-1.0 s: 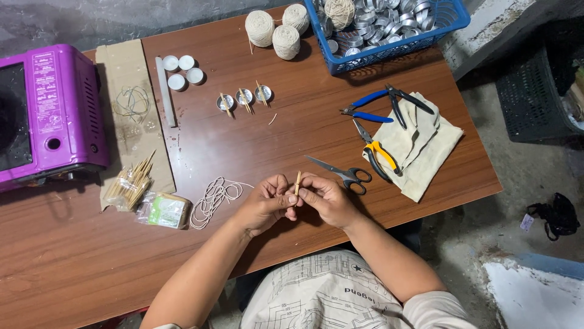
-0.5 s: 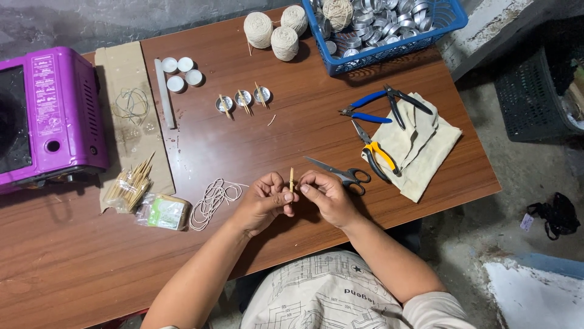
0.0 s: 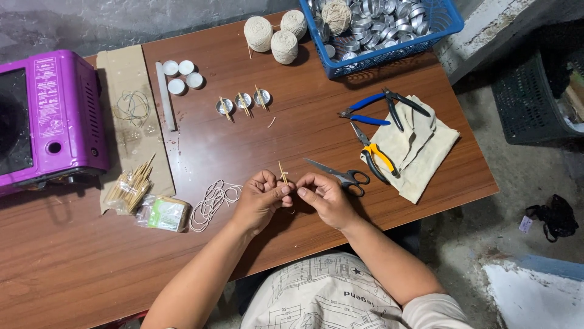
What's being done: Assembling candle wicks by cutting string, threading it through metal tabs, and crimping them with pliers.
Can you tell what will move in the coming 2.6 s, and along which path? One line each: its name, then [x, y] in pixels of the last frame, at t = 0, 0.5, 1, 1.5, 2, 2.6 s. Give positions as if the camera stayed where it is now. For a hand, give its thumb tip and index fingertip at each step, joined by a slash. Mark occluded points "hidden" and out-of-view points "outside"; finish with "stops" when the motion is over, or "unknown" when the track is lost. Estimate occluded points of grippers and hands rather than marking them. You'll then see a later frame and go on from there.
right hand: [297, 186]/[292, 185] [296, 188]/[294, 188] [358, 42]/[357, 45] [373, 6]/outside [364, 14]/[361, 10] outside

